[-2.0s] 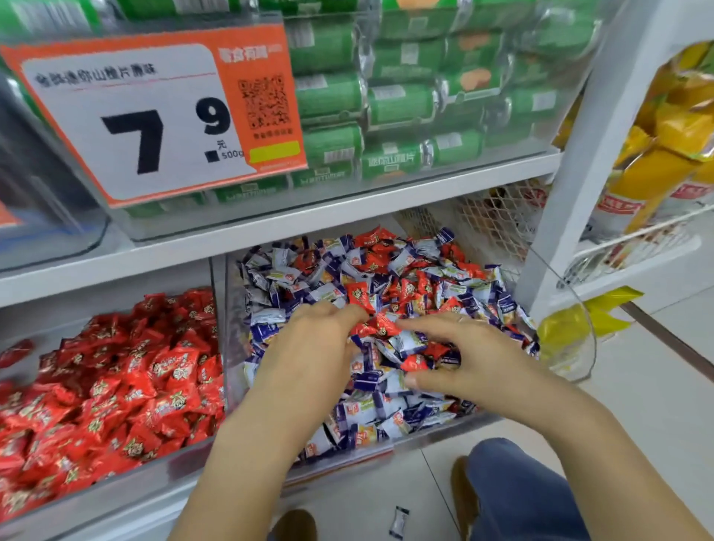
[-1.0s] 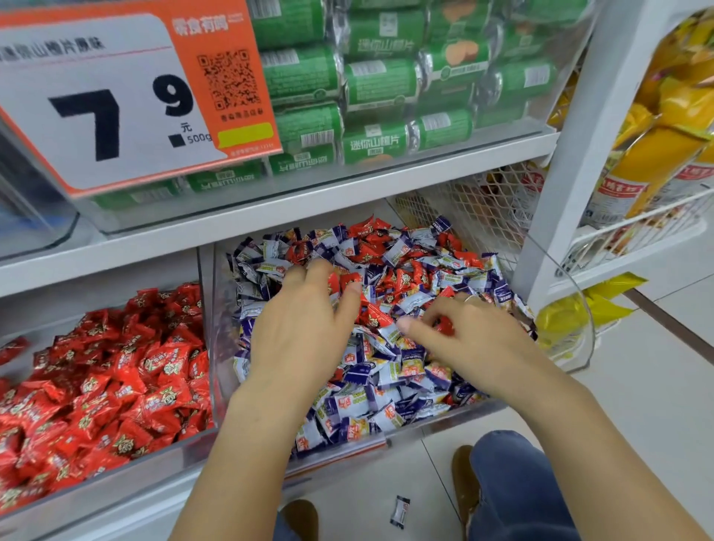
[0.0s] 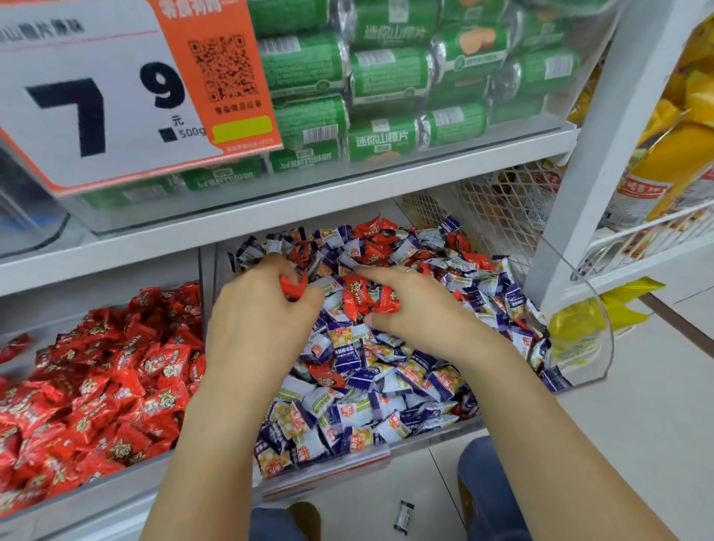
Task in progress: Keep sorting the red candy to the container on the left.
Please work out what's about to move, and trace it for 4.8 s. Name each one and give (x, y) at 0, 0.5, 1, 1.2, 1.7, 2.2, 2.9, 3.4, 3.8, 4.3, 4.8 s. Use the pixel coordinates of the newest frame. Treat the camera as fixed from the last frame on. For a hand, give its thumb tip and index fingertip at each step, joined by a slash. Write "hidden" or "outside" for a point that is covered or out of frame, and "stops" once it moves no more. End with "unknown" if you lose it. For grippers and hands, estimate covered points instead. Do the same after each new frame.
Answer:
handful of red candies: (293, 287) (357, 306) (358, 294) (371, 299) (401, 311) (329, 274) (323, 353) (330, 340) (301, 321) (46, 373) hidden
handful of red candies: (377, 299) (381, 312) (443, 302) (442, 311) (441, 333) (457, 320) (477, 287) (423, 298) (443, 271) (249, 376) hidden
left hand: (312, 282)/(300, 290) (382, 303)/(359, 277) (364, 289)/(364, 270) (367, 302)/(372, 287) (405, 305)/(409, 278) (371, 265)/(348, 273) (347, 342)/(332, 335) (355, 329)/(342, 328) (328, 314)/(320, 316) (84, 358)/(86, 373) outside
right hand: (363, 312)/(350, 256) (369, 311)/(370, 281) (428, 298)/(429, 287) (434, 304)/(428, 291) (415, 338)/(406, 292) (428, 326)/(444, 313) (452, 290)/(447, 278) (445, 298)/(405, 263) (425, 275)/(411, 260) (217, 391)/(205, 363) (75, 393)/(75, 340)

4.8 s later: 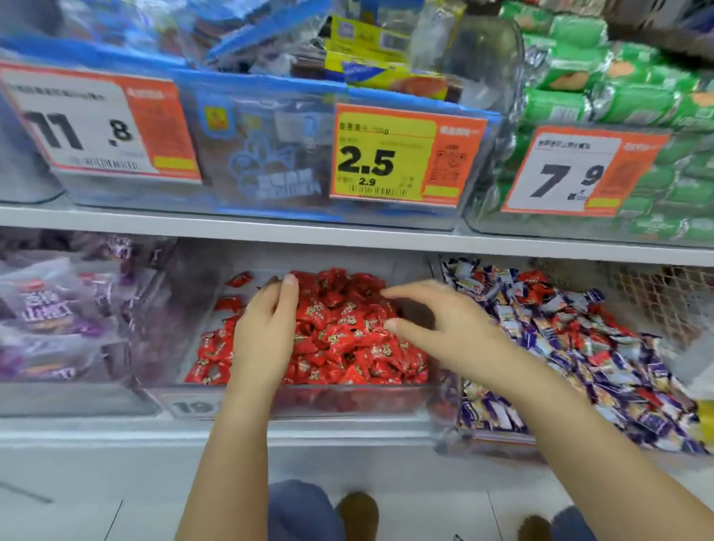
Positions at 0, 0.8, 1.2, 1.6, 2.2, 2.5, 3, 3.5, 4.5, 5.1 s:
handful of red candies: hidden hidden hidden hidden hidden hidden (518, 302) (516, 334) (542, 366) (517, 323)
handful of red candies: hidden hidden hidden hidden hidden (613, 393) (641, 362) (535, 336) (565, 336) (664, 329)
left hand: (289, 275)/(299, 310) (568, 304)/(563, 276) (597, 322)/(554, 290) (609, 382)/(600, 361) (549, 318)/(554, 307) (571, 360)/(563, 337) (506, 306)/(535, 284) (532, 331)/(507, 313) (543, 364)/(556, 340) (498, 314)/(514, 289)
right hand: (384, 322)/(378, 289) outside outside outside (641, 365)/(620, 346) (610, 384)/(586, 351) (623, 362)/(623, 367) (524, 331)/(521, 311) (556, 336)/(552, 303) (648, 321)/(643, 319)

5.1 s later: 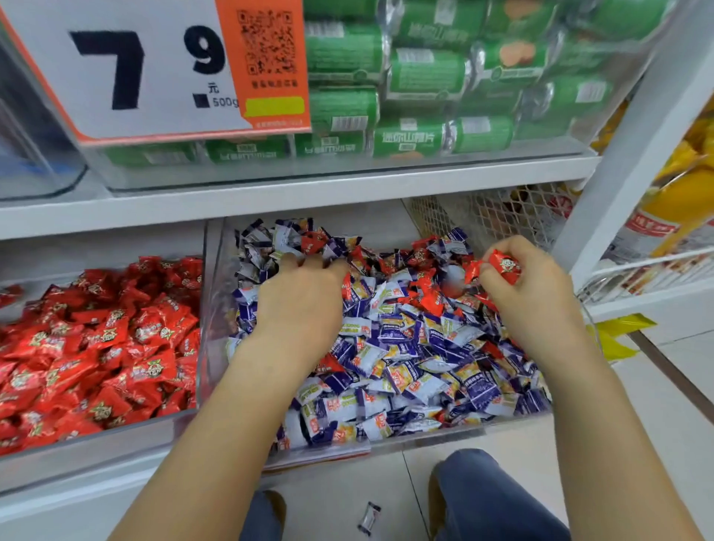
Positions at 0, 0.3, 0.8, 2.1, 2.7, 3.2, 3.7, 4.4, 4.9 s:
handful of red candies: (346, 290) (321, 275) (329, 358) hidden hidden hidden hidden hidden hidden
handful of red candies: (498, 268) (445, 294) (437, 300) hidden hidden hidden hidden hidden hidden
left hand: (319, 284)/(341, 247) (315, 268)/(338, 233) (315, 343)/(343, 303) (192, 379)/(204, 326) (268, 269)/(274, 243) (521, 325)/(491, 272) (422, 302)/(421, 281) (458, 273)/(439, 231) (461, 312)/(437, 275)
right hand: (481, 262)/(478, 259) (438, 295)/(438, 284) (420, 294)/(425, 292) (353, 306)/(335, 296) (549, 300)/(564, 283) (566, 309)/(563, 284) (569, 308)/(561, 279) (569, 307)/(562, 276) (572, 308)/(563, 271)

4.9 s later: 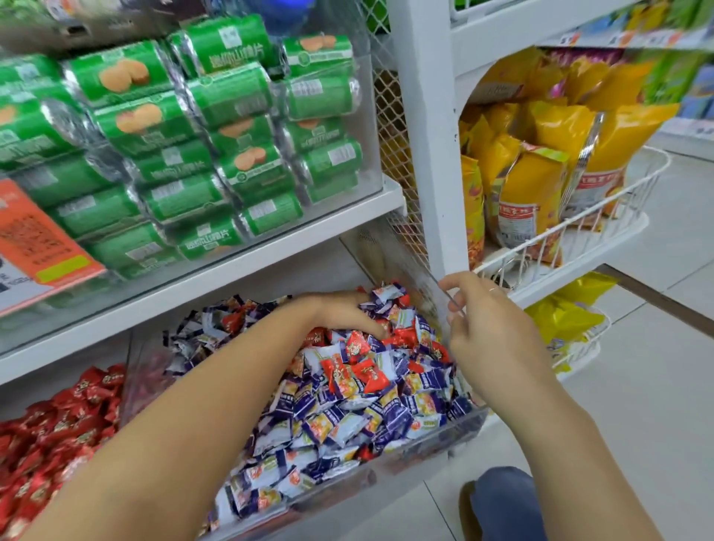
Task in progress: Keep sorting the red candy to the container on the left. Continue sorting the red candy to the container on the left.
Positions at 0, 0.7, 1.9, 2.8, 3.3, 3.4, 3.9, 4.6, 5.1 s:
handful of red candies: hidden hidden (173, 366) (191, 352) (226, 357) (233, 358) (221, 425) (259, 341) (212, 354)
handful of red candies: hidden hidden hidden (316, 352) (374, 325) (371, 332) (337, 380) (387, 335) (352, 411)
left hand: (392, 336)/(375, 303) (302, 420)/(308, 347) (179, 362)/(191, 347) (209, 329)/(190, 339) (252, 355)/(247, 342) (250, 352)/(239, 353) (251, 414)/(225, 395) (260, 333)/(269, 310) (243, 339)/(237, 344)
right hand: (456, 311)/(439, 279) (399, 289)/(387, 283) (292, 374)/(317, 336) (294, 354)/(285, 330) (346, 313)/(355, 323) (334, 328)/(345, 337) (318, 379)/(322, 360) (353, 325)/(356, 341) (302, 424)/(335, 403)

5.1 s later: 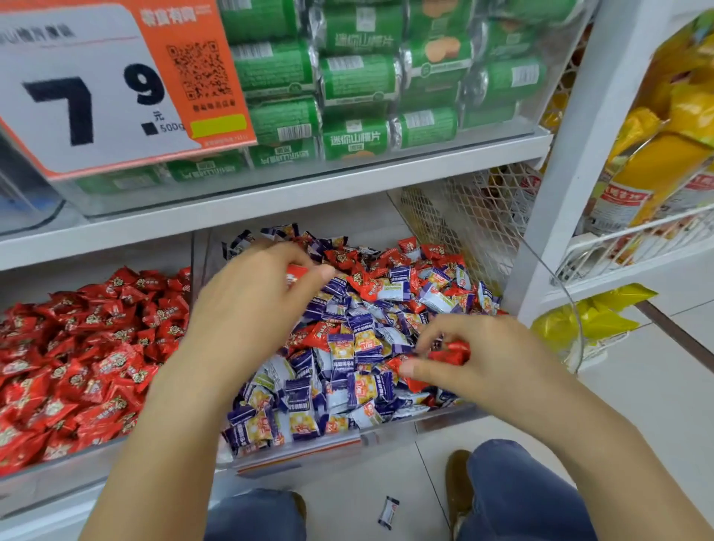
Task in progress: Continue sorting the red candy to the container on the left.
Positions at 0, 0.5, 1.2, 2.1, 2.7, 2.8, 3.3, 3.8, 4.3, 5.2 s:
handful of red candies: (298, 273) (327, 334) (275, 296) (41, 325) hidden hidden hidden hidden hidden hidden
handful of red candies: (444, 358) (451, 303) (361, 285) (133, 319) hidden hidden hidden hidden hidden hidden
left hand: (339, 264)/(320, 270) (346, 324)/(342, 277) (289, 302)/(298, 261) (67, 316)/(71, 291) outside/(6, 306) outside/(14, 313) (172, 328)/(162, 299) (245, 303)/(262, 279) (471, 254)/(457, 235) (414, 322)/(414, 297)
right hand: (395, 360)/(416, 349) (423, 304)/(453, 322) (359, 281)/(347, 250) (100, 329)/(95, 331) (25, 394)/(34, 305) (46, 357)/(37, 309) (364, 306)/(351, 302) (487, 261)/(472, 260) (538, 291)/(523, 299) (540, 294)/(525, 301)

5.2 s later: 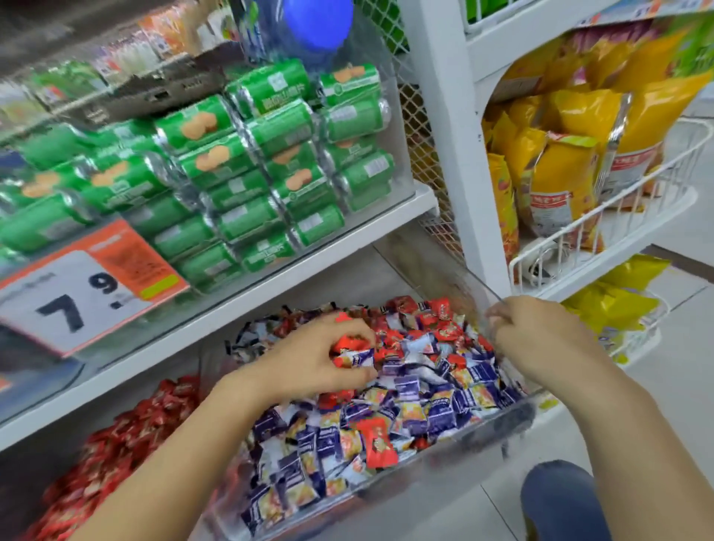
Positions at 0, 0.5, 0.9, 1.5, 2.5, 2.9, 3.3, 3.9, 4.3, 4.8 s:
handful of red candies: hidden hidden hidden (261, 390) (284, 415) (294, 425) (290, 418) (252, 381) (242, 375) (301, 365)
handful of red candies: hidden hidden hidden (411, 354) (423, 319) (400, 348) (402, 321) (412, 385) (400, 422) (404, 407)
left hand: (381, 374)/(380, 349) (285, 361)/(299, 347) (351, 392)/(360, 362) (265, 393)/(273, 389) (277, 388)/(297, 370) (325, 431)/(314, 362) (314, 422)/(306, 397) (273, 366)/(273, 359) (258, 358)/(250, 361) (307, 362)/(304, 329)
right hand: (495, 314)/(491, 321) (393, 342)/(383, 326) (379, 364)/(358, 325) (390, 356)/(389, 327) (396, 320)/(416, 327) (385, 355)/(372, 322) (396, 326)/(380, 314) (375, 409)/(383, 408) (377, 434)/(367, 417) (375, 438)/(392, 418)

